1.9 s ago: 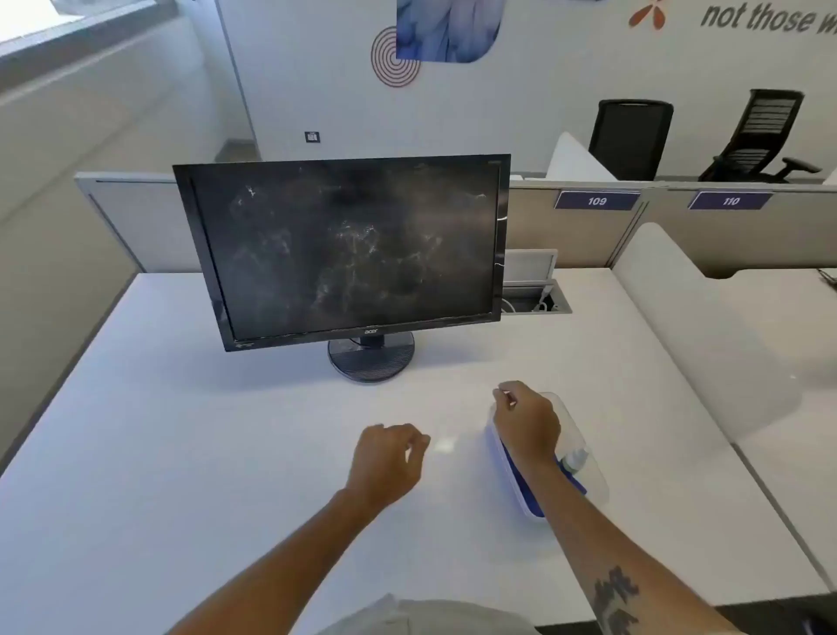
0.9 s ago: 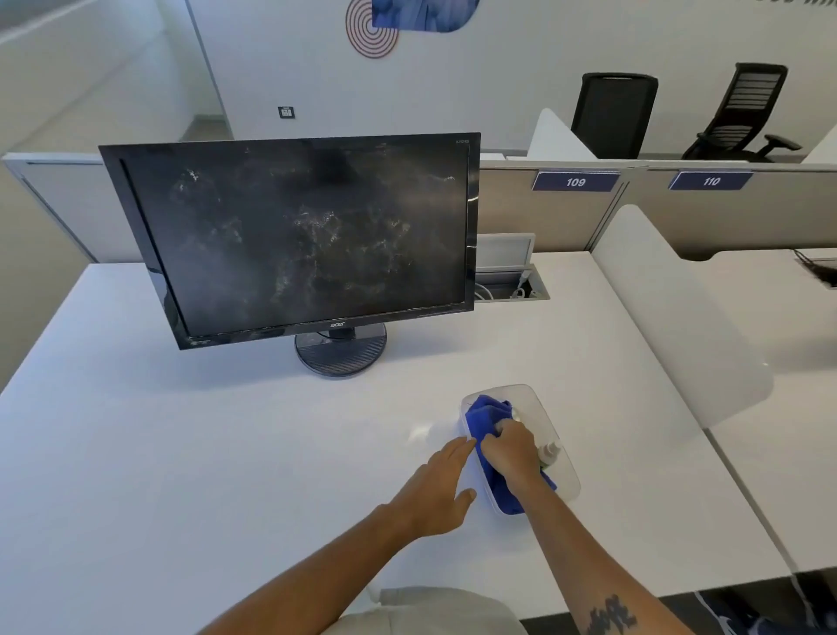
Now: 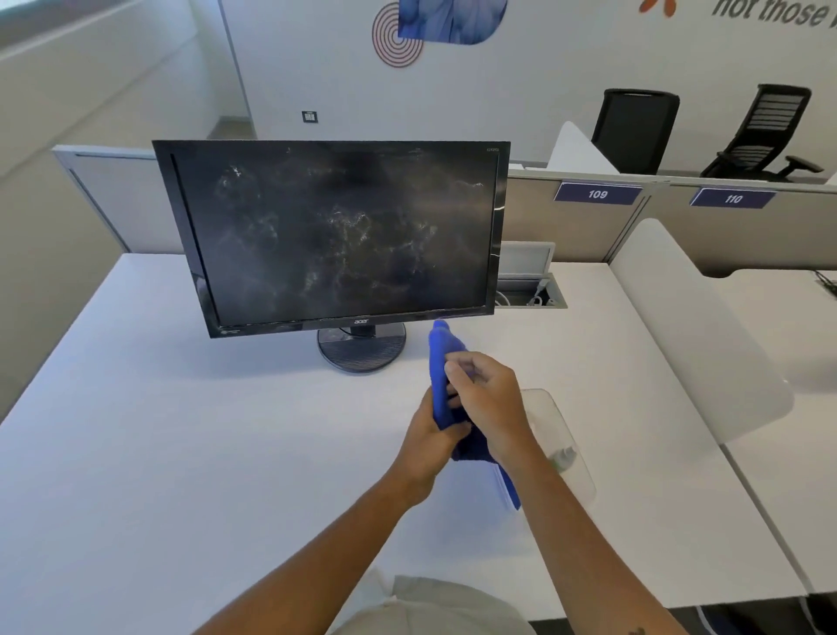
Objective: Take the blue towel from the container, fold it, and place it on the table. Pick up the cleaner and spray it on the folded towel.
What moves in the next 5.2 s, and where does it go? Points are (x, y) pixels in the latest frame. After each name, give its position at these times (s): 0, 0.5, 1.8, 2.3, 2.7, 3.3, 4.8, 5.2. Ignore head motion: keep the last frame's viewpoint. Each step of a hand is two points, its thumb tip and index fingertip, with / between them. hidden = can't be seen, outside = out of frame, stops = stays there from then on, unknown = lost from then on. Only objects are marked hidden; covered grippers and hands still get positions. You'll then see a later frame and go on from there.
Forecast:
blue microfiber towel: (456, 406) (440, 404) (386, 394) (389, 378) (398, 449) (399, 465) stops
small white spray bottle: (561, 461) (561, 461) (561, 461) (561, 461) (561, 461) hidden (484, 436) (440, 447)
left hand: (468, 427)/(468, 381) (410, 405)/(429, 366) (328, 393)/(331, 368) (332, 367)/(331, 365) (354, 498)/(350, 490) (360, 496)/(384, 484) (480, 478)/(472, 445) (436, 483)/(432, 465)
right hand: (452, 364)/(448, 359) (464, 344)/(445, 367) (420, 392)/(432, 346) (436, 353)/(441, 349) (454, 487)/(444, 475) (508, 471)/(505, 454) (486, 431)/(496, 435) (430, 427)/(440, 429)

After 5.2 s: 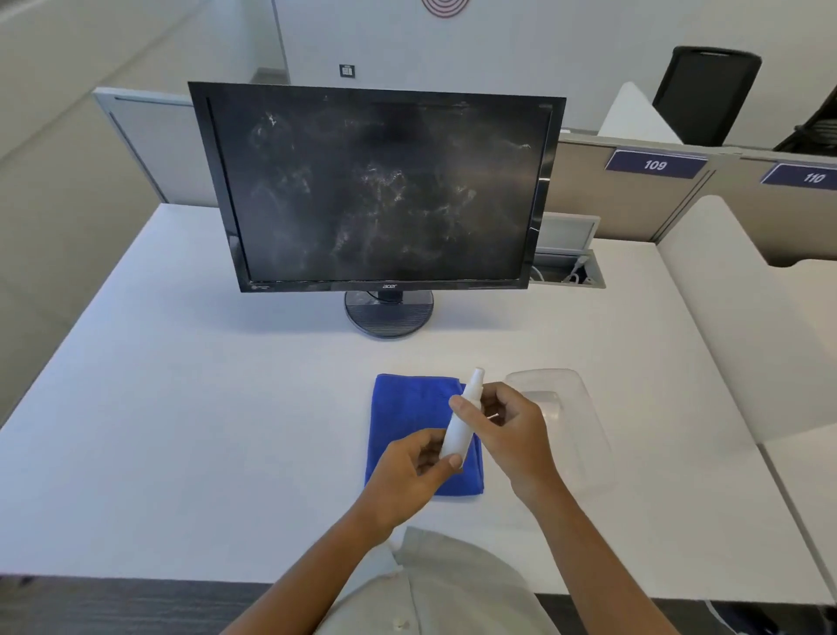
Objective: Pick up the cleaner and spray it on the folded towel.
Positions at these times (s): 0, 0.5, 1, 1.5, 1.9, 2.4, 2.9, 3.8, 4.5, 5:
small white spray bottle: (462, 419) (449, 425) (465, 443) (462, 428) (453, 464) (506, 468) (462, 471) (506, 484) (511, 497) (497, 497)
left hand: (457, 455)/(453, 436) (455, 467)/(439, 443) (384, 440)/(384, 457) (355, 449)/(360, 461) (351, 450)/(358, 459) (356, 453)/(363, 464) (353, 452)/(358, 462) (492, 518)/(500, 476) (490, 511)/(487, 468) (384, 428)/(379, 410)
right hand: (455, 399)/(465, 401) (462, 390)/(424, 408) (469, 391)/(454, 441) (462, 387)/(456, 435) (445, 428)/(447, 477) (505, 431)/(499, 478) (453, 435)/(453, 478) (497, 484)/(494, 482) (506, 502)/(507, 474) (471, 421)/(478, 400)

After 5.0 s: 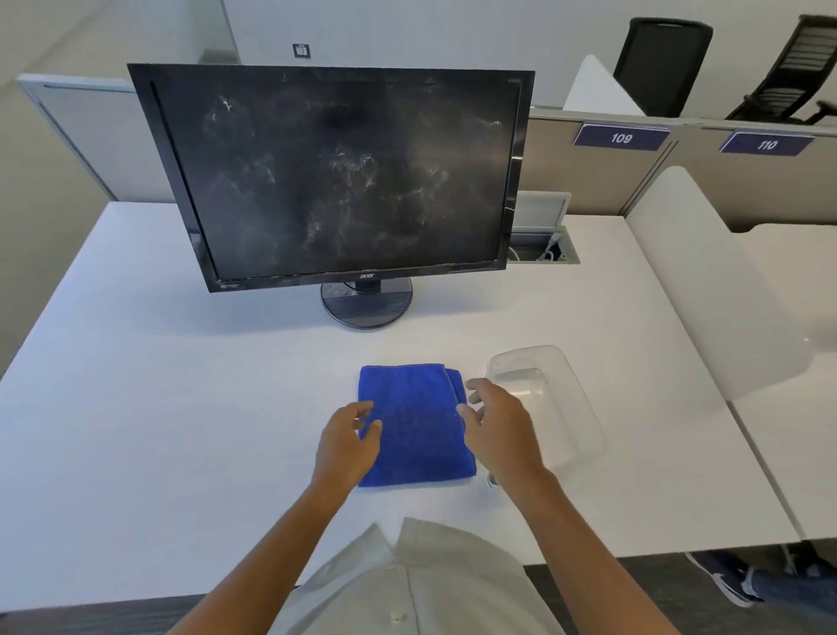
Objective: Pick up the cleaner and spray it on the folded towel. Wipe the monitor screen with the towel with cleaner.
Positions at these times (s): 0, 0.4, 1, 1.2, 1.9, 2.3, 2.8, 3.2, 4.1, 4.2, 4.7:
blue microfiber towel: (416, 424) (412, 425) (413, 427) (414, 428) (400, 420) (393, 400) (395, 350) (417, 281) (485, 175) (493, 159) (358, 128)
left hand: (374, 420)/(367, 402) (371, 421)/(347, 400) (373, 412)/(374, 415) (370, 418)/(372, 418) (336, 397)/(339, 376) (349, 400)/(352, 360) (340, 341)/(342, 331) (351, 264)/(360, 257) (163, 44)/(163, 9) (169, 32)/(188, 23) (159, 5)/(211, 65)
right hand: (461, 405)/(466, 384) (442, 409)/(463, 395) (434, 403)/(451, 413) (432, 407)/(452, 419) (438, 383)/(459, 361) (421, 409)/(425, 369) (425, 331)/(441, 313) (470, 271)/(439, 259) (497, 144)/(502, 153) (494, 134)/(505, 139) (330, 132)/(327, 85)

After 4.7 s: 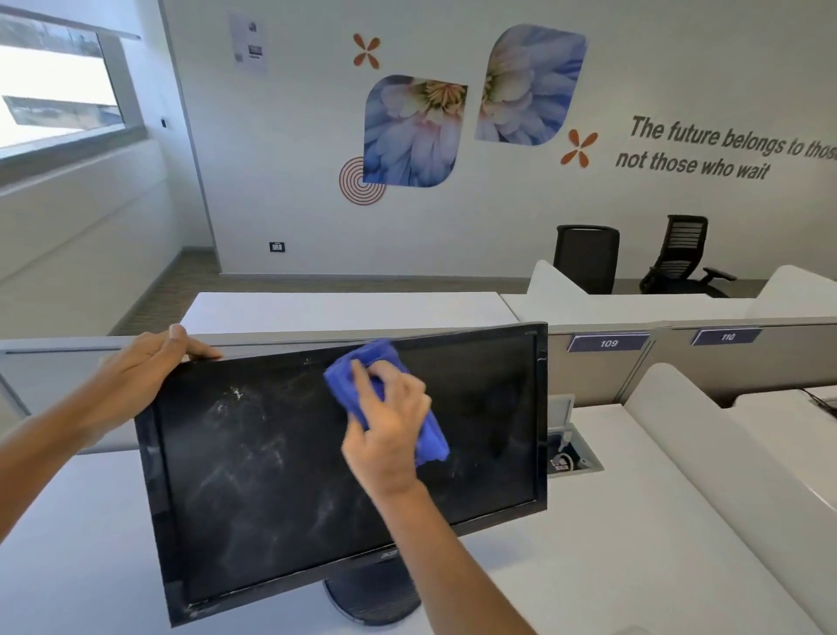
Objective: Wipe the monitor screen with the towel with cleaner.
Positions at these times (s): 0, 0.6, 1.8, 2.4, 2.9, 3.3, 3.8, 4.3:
blue microfiber towel: (386, 399) (521, 393) (446, 407) (385, 416) (234, 428) (260, 556) (255, 473) (239, 500)
left hand: (180, 317)/(224, 354) (174, 315)/(225, 347) (178, 317)/(228, 359) (163, 311)/(234, 356) (140, 303)/(232, 354) (142, 310)/(229, 357) (137, 309)/(225, 360) (166, 317)/(229, 360)
right hand: (354, 407)/(354, 364) (510, 377)/(521, 349) (419, 408)/(434, 369) (380, 427)/(371, 386) (221, 458)/(182, 409) (267, 585)/(204, 579) (258, 501)/(200, 480) (251, 509)/(201, 492)

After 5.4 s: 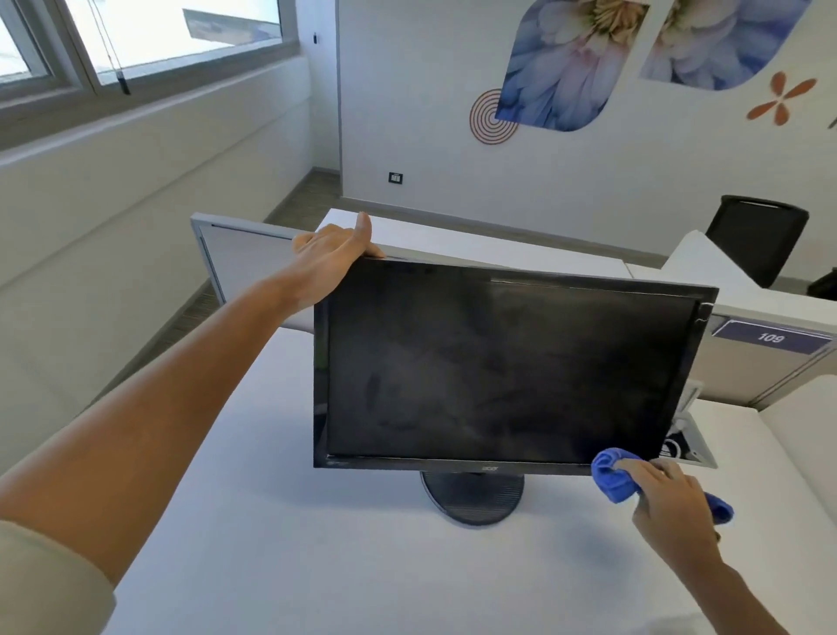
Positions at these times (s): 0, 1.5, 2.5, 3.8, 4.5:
blue microfiber towel: (647, 484) (432, 471) (537, 335) (463, 316) (378, 365)
left hand: (359, 214)/(385, 264) (368, 227)/(379, 267) (366, 224)/(383, 261) (332, 181)/(395, 256) (325, 180)/(364, 211)
right hand: (655, 517)/(629, 482) (430, 492)/(388, 462) (529, 344)/(520, 304) (457, 317)/(458, 278) (363, 378)/(336, 338)

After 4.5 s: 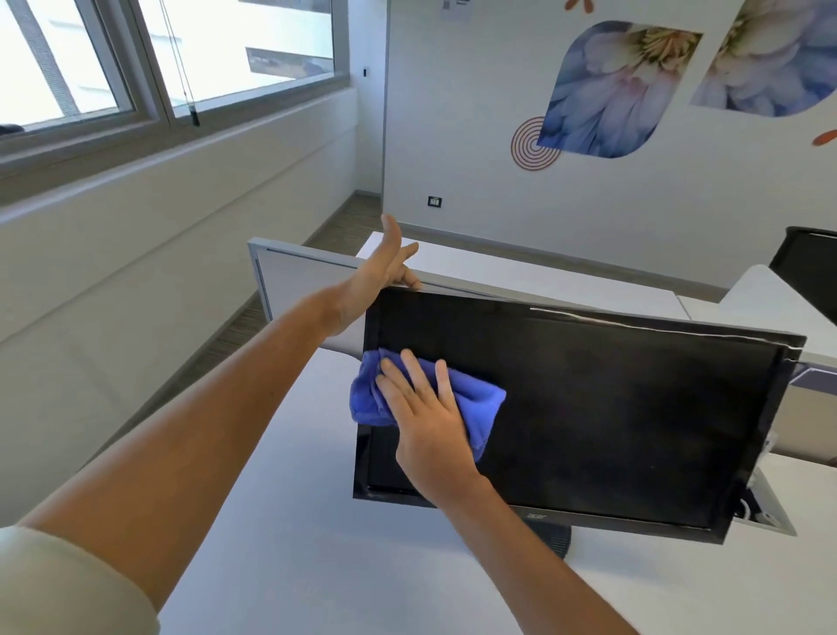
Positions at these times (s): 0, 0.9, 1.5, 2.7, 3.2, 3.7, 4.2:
blue microfiber towel: (426, 399) (426, 417) (431, 394) (483, 528) (398, 451) (420, 504) (585, 538)
left hand: (390, 217)/(420, 243) (404, 220)/(434, 264) (393, 226)/(444, 292) (418, 239)/(444, 295) stops
right hand: (410, 411)/(385, 370) (407, 418)/(379, 396) (408, 388)/(388, 366) (464, 534)/(435, 503) (374, 460)/(347, 437) (406, 539)/(380, 516) (584, 564)/(527, 529)

